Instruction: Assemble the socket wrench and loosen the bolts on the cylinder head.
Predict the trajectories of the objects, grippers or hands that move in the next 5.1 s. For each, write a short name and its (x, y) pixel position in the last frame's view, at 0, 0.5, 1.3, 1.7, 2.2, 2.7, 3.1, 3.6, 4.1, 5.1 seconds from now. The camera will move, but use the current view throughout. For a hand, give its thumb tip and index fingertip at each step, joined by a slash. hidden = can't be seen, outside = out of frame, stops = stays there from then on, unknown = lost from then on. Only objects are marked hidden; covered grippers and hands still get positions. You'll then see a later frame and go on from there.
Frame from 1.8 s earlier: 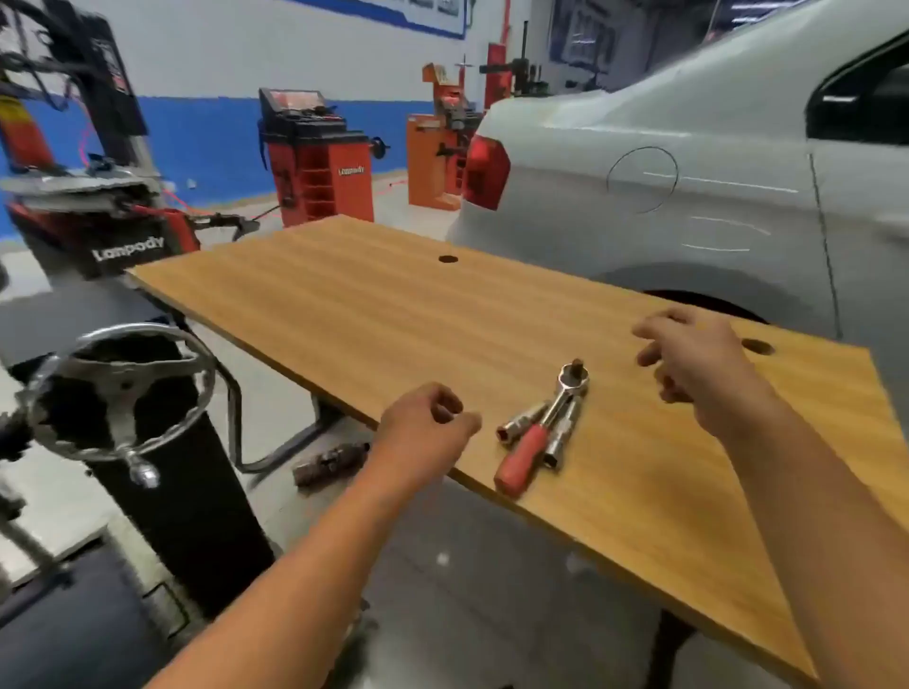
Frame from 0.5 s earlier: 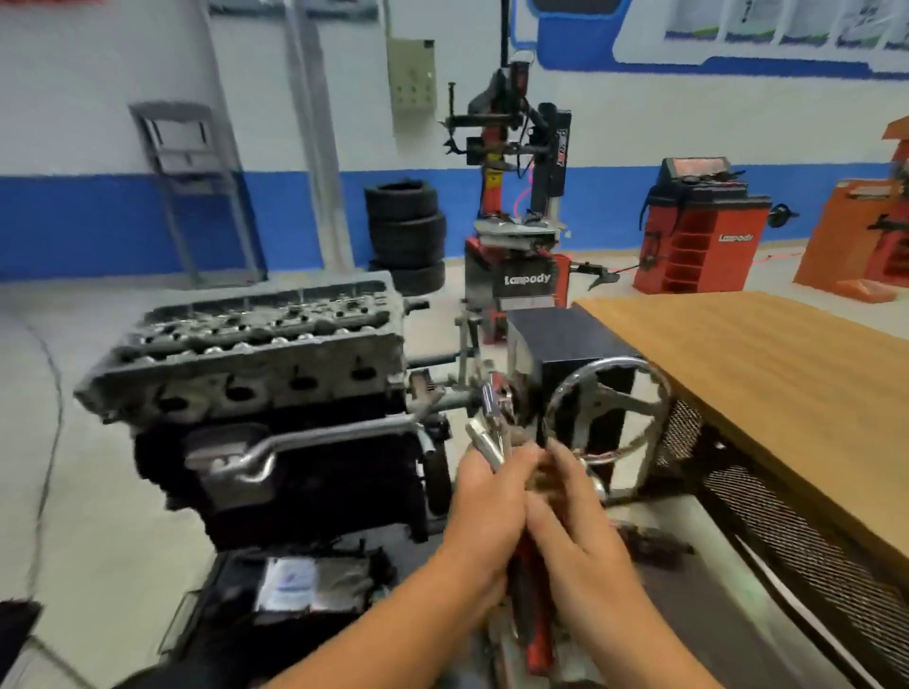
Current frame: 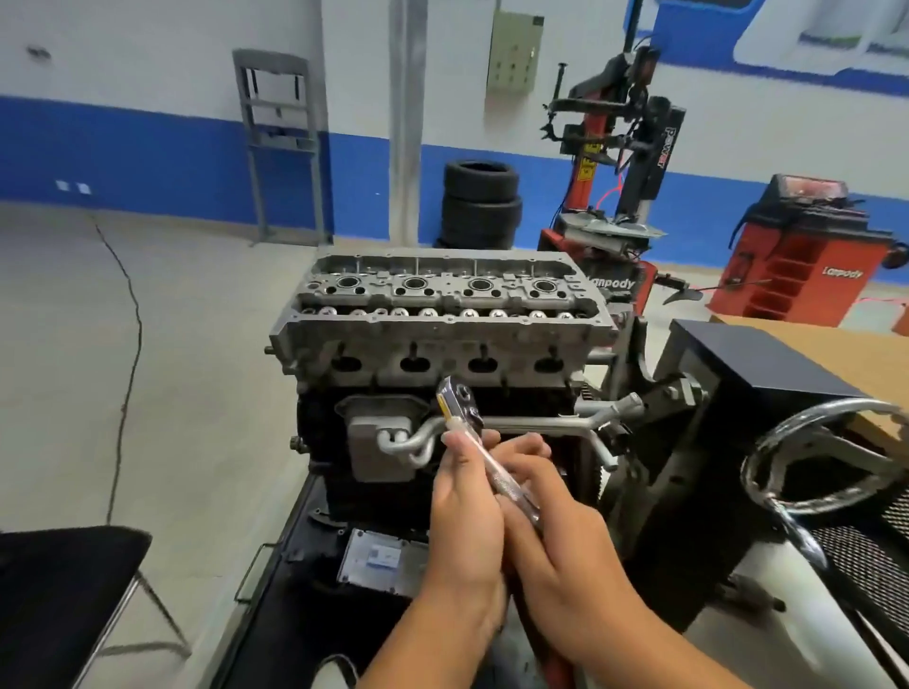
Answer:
red-handled ratchet wrench: (508, 533) (481, 467) (569, 519) (572, 524) (583, 537) (558, 550) (565, 546) (536, 536) (544, 569) (561, 580)
steel extension bar: (494, 472) (544, 388) (627, 390) (664, 415) (664, 442) (648, 446) (646, 453) (575, 448) (580, 472) (588, 480)
long steel bit socket: hidden (548, 442) (592, 422) (600, 427) (603, 460) (591, 450) (582, 442) (688, 459) (686, 462) (679, 462)
left hand: (460, 429)/(502, 433) (439, 368)/(482, 415) (505, 399)/(551, 458) (552, 414)/(570, 488) (534, 409)/(593, 462) (525, 412)/(590, 444) (538, 411)/(590, 483) (508, 424)/(525, 478) (511, 453)/(533, 502) (528, 468)/(536, 510)
right hand: (497, 499)/(485, 465) (564, 395)/(532, 422) (620, 378)/(596, 382) (658, 388)/(634, 391) (625, 386)/(601, 421) (592, 411)/(565, 437) (584, 418)/(544, 450) (734, 402)/(723, 444) (716, 400)/(717, 449) (696, 401)/(707, 455)

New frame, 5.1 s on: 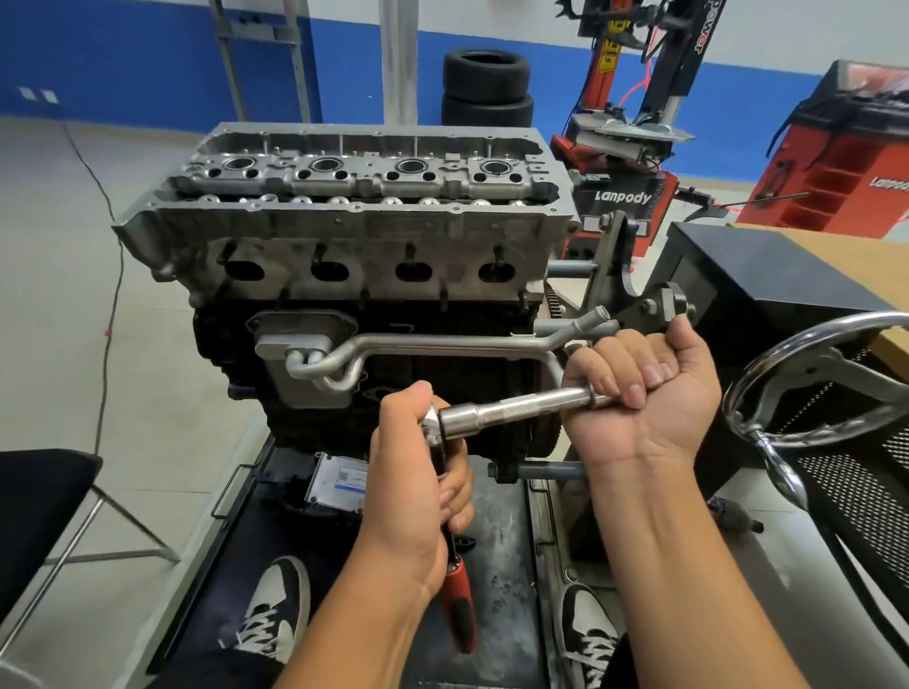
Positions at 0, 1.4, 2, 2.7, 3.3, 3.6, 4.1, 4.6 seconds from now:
red-handled ratchet wrench: (449, 533) (666, 126) outside outside outside outside outside outside
steel extension bar: (514, 409) (497, 10) outside outside (580, 18) (539, 6) outside outside
long steel bit socket: (632, 388) hidden (616, 40) (569, 100) (557, 136) (544, 131) (561, 114) (551, 103)
left hand: (430, 395)/(447, 445) outside/(540, 43) (576, 120)/(607, 79) (550, 144)/(573, 117) (569, 145)/(563, 116) (546, 131)/(556, 102) (570, 141)/(590, 102) outside
right hand: (669, 312)/(671, 379) (658, 105)/(635, 219) outside outside outside outside outside outside

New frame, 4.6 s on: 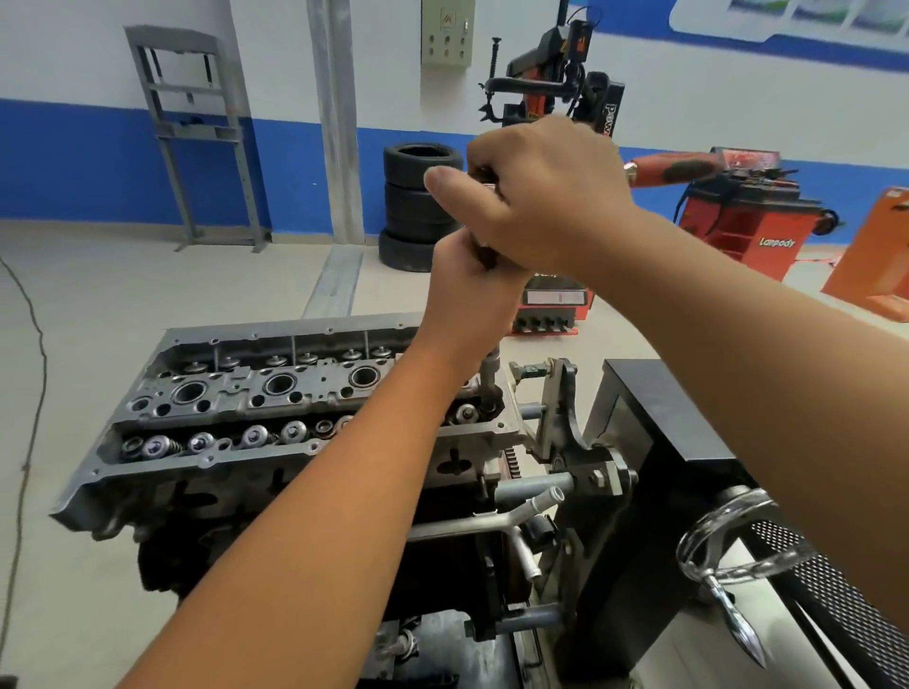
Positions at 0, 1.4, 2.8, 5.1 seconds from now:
red-handled ratchet wrench: (596, 175) (679, 264) (705, 255) (329, 343)
steel extension bar: (487, 277) (538, 274) (511, 283) hidden
left hand: (520, 268)/(514, 275) (549, 247)/(557, 284) (528, 270)/(541, 289) unknown
right hand: (430, 166)/(508, 202) (596, 257)/(569, 157) (536, 239)/(578, 194) (248, 345)/(240, 337)

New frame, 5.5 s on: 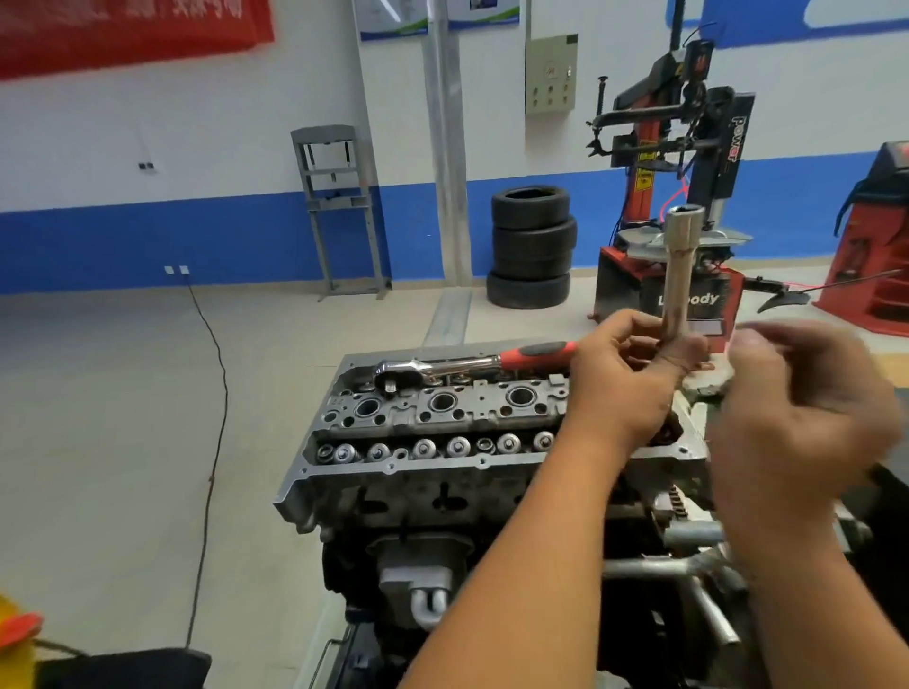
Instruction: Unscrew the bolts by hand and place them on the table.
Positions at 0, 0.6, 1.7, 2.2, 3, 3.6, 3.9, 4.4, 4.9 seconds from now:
steel extension bar: (679, 277) (688, 274) (699, 271) (683, 269) stops
left hand: (693, 348)/(679, 342) (682, 374)/(705, 334) (678, 363)/(694, 338) (671, 352)/(699, 342) (676, 364)/(678, 338) (673, 353)/(711, 327) (673, 362)/(692, 339) (675, 353)/(709, 345) (672, 354)/(704, 329)

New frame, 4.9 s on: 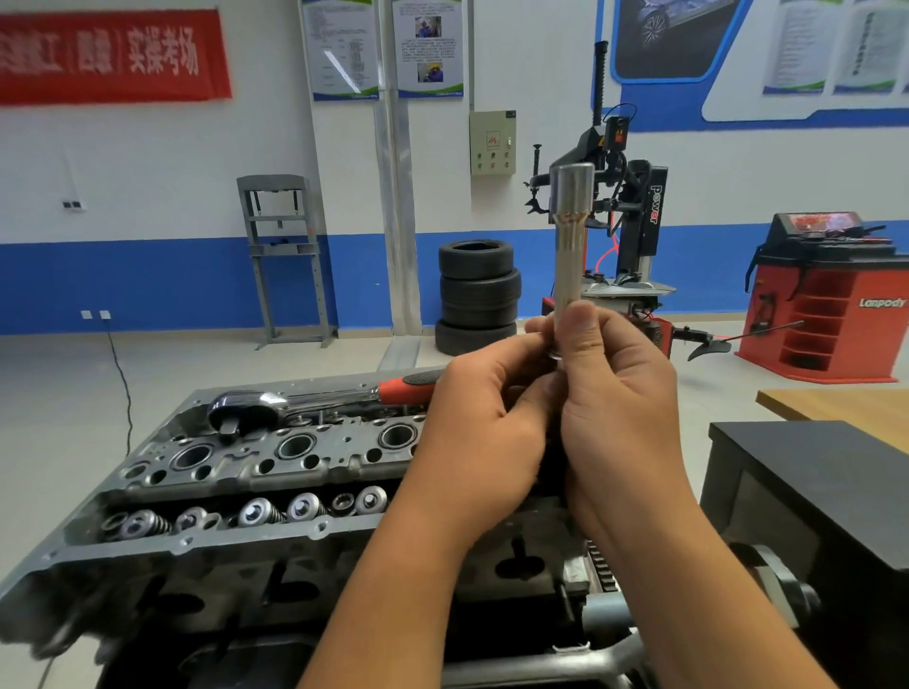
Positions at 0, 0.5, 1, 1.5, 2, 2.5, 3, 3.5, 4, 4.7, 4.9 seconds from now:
steel extension bar: (570, 257) (562, 258) (587, 254) (579, 254) (567, 254) (572, 253) (573, 250) (572, 249) (584, 248) (592, 246) (568, 246)
left hand: (566, 371)/(597, 335) (561, 373)/(604, 341) (571, 380)/(591, 345) (573, 379)/(592, 357) (573, 377)/(575, 358) (577, 381)/(590, 361) (574, 376)/(577, 349) (575, 375)/(581, 349) (576, 379)/(602, 353) (573, 381)/(583, 358) (575, 376)/(589, 359)
right hand: (572, 300)/(528, 324) (578, 300)/(530, 333) (592, 302)/(542, 330) (593, 298)/(547, 319) (575, 301)/(553, 323) (581, 298)/(547, 329) (563, 300)/(550, 327) (573, 307)/(542, 334) (603, 296)/(541, 339) (565, 307)/(566, 329) (563, 305)/(545, 337)

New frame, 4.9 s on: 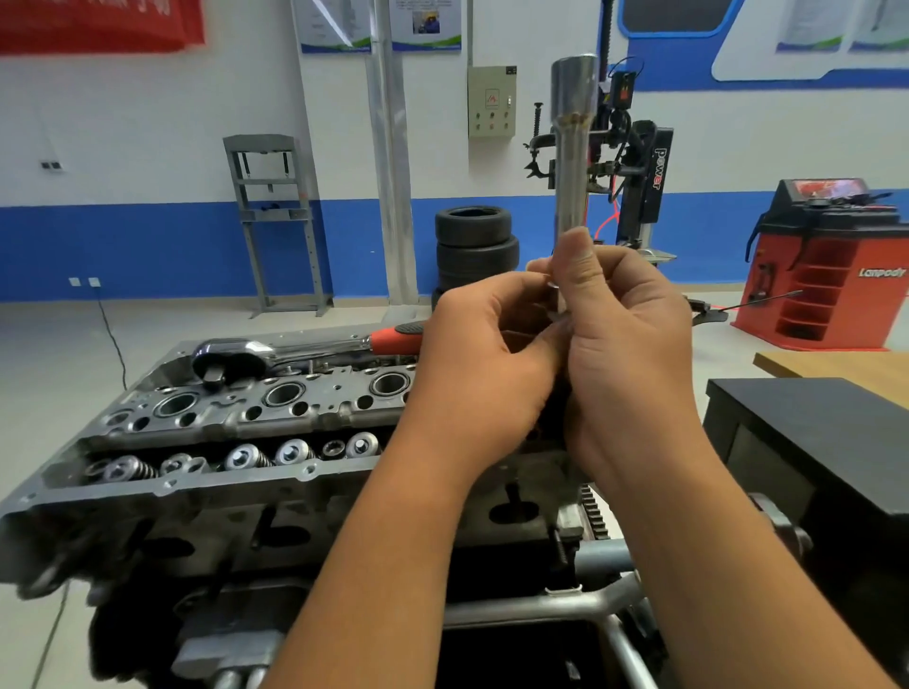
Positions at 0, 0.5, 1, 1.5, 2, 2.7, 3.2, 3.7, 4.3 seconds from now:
steel extension bar: (571, 170) (590, 167) (589, 165) (588, 164) (591, 167) (585, 163) (568, 162) (564, 164) (553, 166)
left hand: (574, 317)/(589, 298) (579, 324)/(583, 301) (576, 333)/(573, 312) (578, 320)/(589, 298) (582, 317)/(612, 293) (576, 319)/(569, 299) (574, 318)/(575, 292) (559, 304)/(592, 293) (560, 307)/(583, 283)
right hand: (563, 234)/(544, 273) (569, 233)/(555, 268) (569, 225)/(542, 272) (596, 219)/(543, 272) (605, 219)/(539, 271) (552, 248)/(548, 271) (565, 247)/(544, 275) (584, 238)/(531, 269) (554, 248)/(546, 267)

